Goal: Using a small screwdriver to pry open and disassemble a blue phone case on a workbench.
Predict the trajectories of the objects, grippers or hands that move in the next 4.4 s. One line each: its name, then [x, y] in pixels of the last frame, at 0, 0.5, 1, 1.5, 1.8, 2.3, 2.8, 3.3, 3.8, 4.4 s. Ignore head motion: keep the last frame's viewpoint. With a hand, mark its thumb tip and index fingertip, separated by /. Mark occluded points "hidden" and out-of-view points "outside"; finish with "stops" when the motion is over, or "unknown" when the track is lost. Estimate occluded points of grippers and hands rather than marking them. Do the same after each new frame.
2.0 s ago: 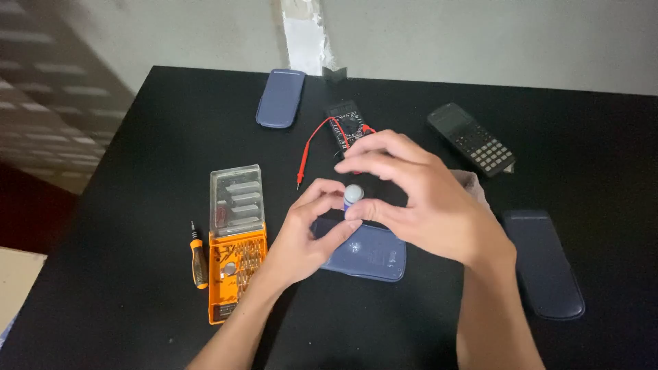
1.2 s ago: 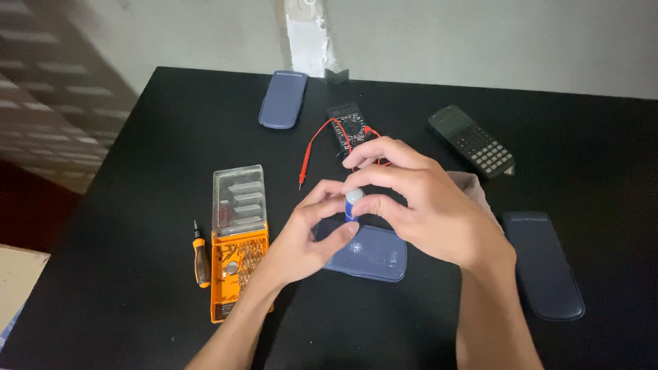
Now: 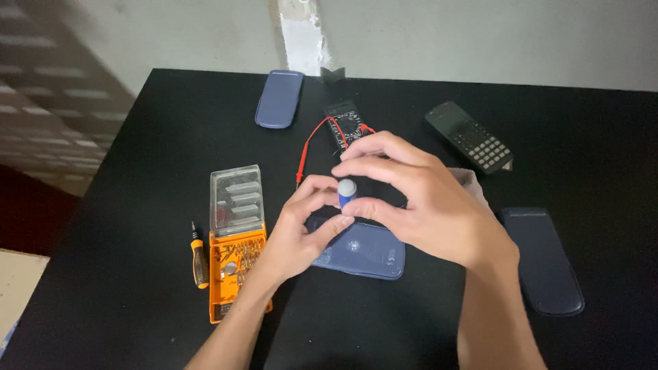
left hand: [350, 218]/[351, 208] [351, 223]/[361, 209] [360, 224]/[348, 214] [354, 217]/[356, 210] [364, 221]/[347, 214] [355, 219]/[355, 206] [356, 220]/[364, 200] [366, 232]/[356, 204] [360, 222]/[352, 212] [356, 222]/[354, 209]
right hand: [349, 206]/[336, 180] [351, 199]/[341, 198] [355, 204]/[353, 197] [353, 202]/[340, 165] [351, 197]/[347, 199] [353, 205]/[344, 167] [357, 204]/[343, 209] [353, 209]/[355, 206] [361, 203]/[352, 190] [353, 206]/[343, 182]

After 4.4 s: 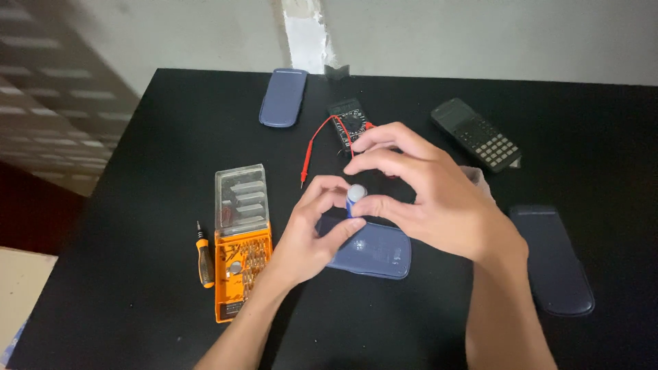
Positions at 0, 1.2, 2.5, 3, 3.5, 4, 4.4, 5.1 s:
left hand: [361, 221]/[359, 207] [356, 221]/[367, 207] [363, 223]/[355, 211] [358, 223]/[366, 206] [368, 224]/[353, 216] [360, 221]/[359, 207] [367, 229]/[356, 210] [364, 223]/[348, 218]
right hand: [359, 205]/[348, 180] [357, 201]/[351, 205] [360, 202]/[359, 186] [363, 195]/[352, 198] [361, 203]/[361, 204] [360, 202]/[350, 180] [353, 207]/[355, 205] [353, 208]/[354, 200]

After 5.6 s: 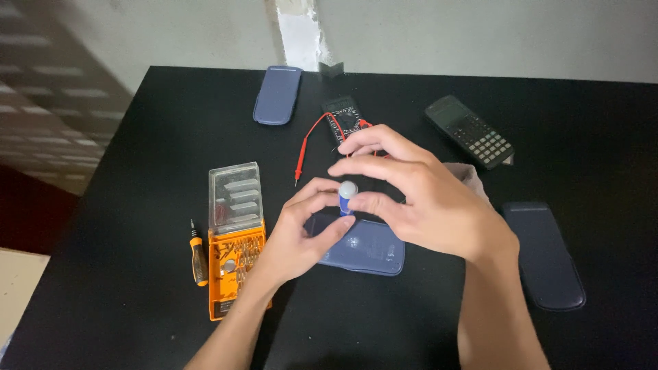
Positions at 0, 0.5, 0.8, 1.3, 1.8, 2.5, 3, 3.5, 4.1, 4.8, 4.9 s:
blue and gray screwdriver: [347, 201] [346, 203] [343, 203] [341, 202] [340, 201] [341, 201] [343, 201] [344, 201] [342, 200] [335, 196] [317, 184]
left hand: [351, 220]/[356, 205] [353, 221]/[354, 202] [350, 220]/[354, 206] [348, 217]/[347, 209] [347, 216]/[345, 214] [348, 216]/[343, 216] [349, 215]/[349, 209] [350, 216]/[350, 211] [349, 216]/[349, 211] [342, 211]/[345, 198] [325, 199]/[328, 190]
right hand: [352, 197]/[332, 177] [344, 202]/[344, 200] [345, 193]/[332, 194] [339, 185]/[326, 184] [341, 186]/[326, 186] [340, 184]/[324, 184] [344, 182]/[328, 182] [344, 181]/[329, 181] [342, 182]/[329, 182] [339, 185]/[324, 181] [333, 193]/[316, 164]

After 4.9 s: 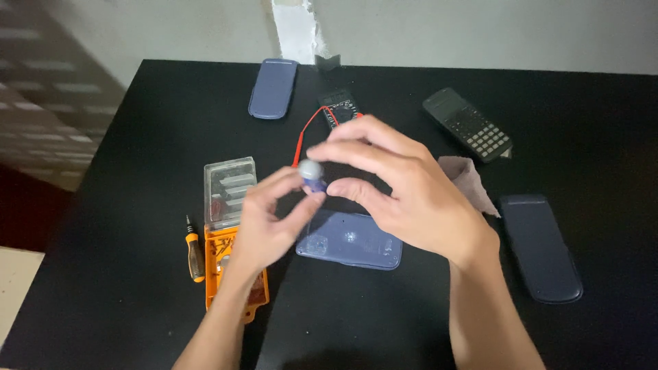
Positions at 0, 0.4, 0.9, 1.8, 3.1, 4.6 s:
blue and gray screwdriver: [314, 179] [202, 155] [201, 157] [299, 185] [296, 182] [161, 154]
left hand: [322, 195]/[324, 185] [224, 150]/[217, 134] [222, 154]/[217, 140] [317, 199]/[307, 211] [316, 197]/[311, 202] [175, 153]/[181, 158]
right hand: [329, 189]/[311, 158] [355, 206]/[348, 197] [347, 227]/[342, 221] [359, 232]/[349, 220] [358, 232]/[350, 217] [318, 196]/[319, 192]

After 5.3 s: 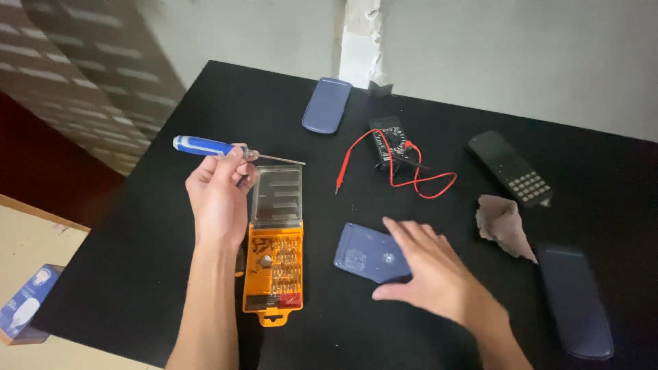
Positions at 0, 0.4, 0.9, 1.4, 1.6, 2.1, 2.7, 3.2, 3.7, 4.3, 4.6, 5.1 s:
blue and gray screwdriver: [228, 151] [231, 151] [239, 152] [244, 152] [243, 153] [250, 154] [365, 211] [356, 209] [277, 170] [312, 186] [354, 211] [350, 229]
blue calculator body: [380, 257] [405, 227] [560, 266] [597, 270] [573, 270] [409, 251] [403, 233] [397, 232] [347, 192] [370, 222] [389, 264] [386, 261]
dark blue calculator slide cover: hidden hidden hidden hidden hidden hidden hidden hidden [509, 268] [517, 295] [519, 307] [519, 307]
left hand: [239, 146]/[247, 152] [241, 146]/[248, 155] [249, 149]/[257, 152] [256, 153]/[259, 148] [255, 150]/[260, 156] [263, 151]/[269, 156] [388, 219]/[375, 232] [375, 213]/[367, 208] [307, 165]/[309, 173] [341, 188]/[339, 189] [373, 219]/[348, 229] [363, 237]/[350, 248]
right hand: [377, 296]/[386, 220] [399, 260]/[415, 204] [511, 225]/[490, 203] [566, 281]/[503, 223] outside/[559, 210] [388, 289]/[422, 222] [388, 259]/[429, 206] [382, 266]/[436, 205] [484, 284]/[568, 252] [489, 283]/[538, 259] [386, 298]/[425, 230] [390, 302]/[416, 224]

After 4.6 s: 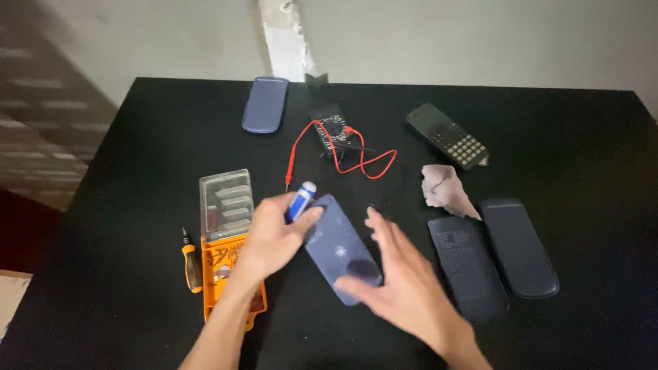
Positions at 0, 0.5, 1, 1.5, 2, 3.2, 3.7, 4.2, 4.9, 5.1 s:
blue and gray screwdriver: [298, 206] [299, 224] [235, 179] [245, 185] [285, 202] [332, 209] [331, 200] [323, 215] [331, 220] [335, 218]
blue calculator body: [340, 250] [339, 247] [341, 238] [343, 236] [337, 229] [346, 234] stops
left hand: [318, 210]/[295, 225] [313, 229]/[302, 242] [231, 170]/[258, 169] [245, 173]/[255, 175] [294, 198]/[300, 201] [346, 218]/[339, 220] [342, 218]/[331, 221] [334, 232]/[339, 223] [343, 236]/[332, 225] [346, 232]/[336, 221]
right hand: [341, 283]/[370, 211] [350, 286]/[363, 207] [362, 265]/[346, 197] [366, 267]/[362, 195] [361, 259]/[362, 189] [355, 228]/[350, 200] [320, 212]/[328, 196] [320, 223]/[323, 212] [329, 217]/[326, 220] [340, 224]/[326, 201]

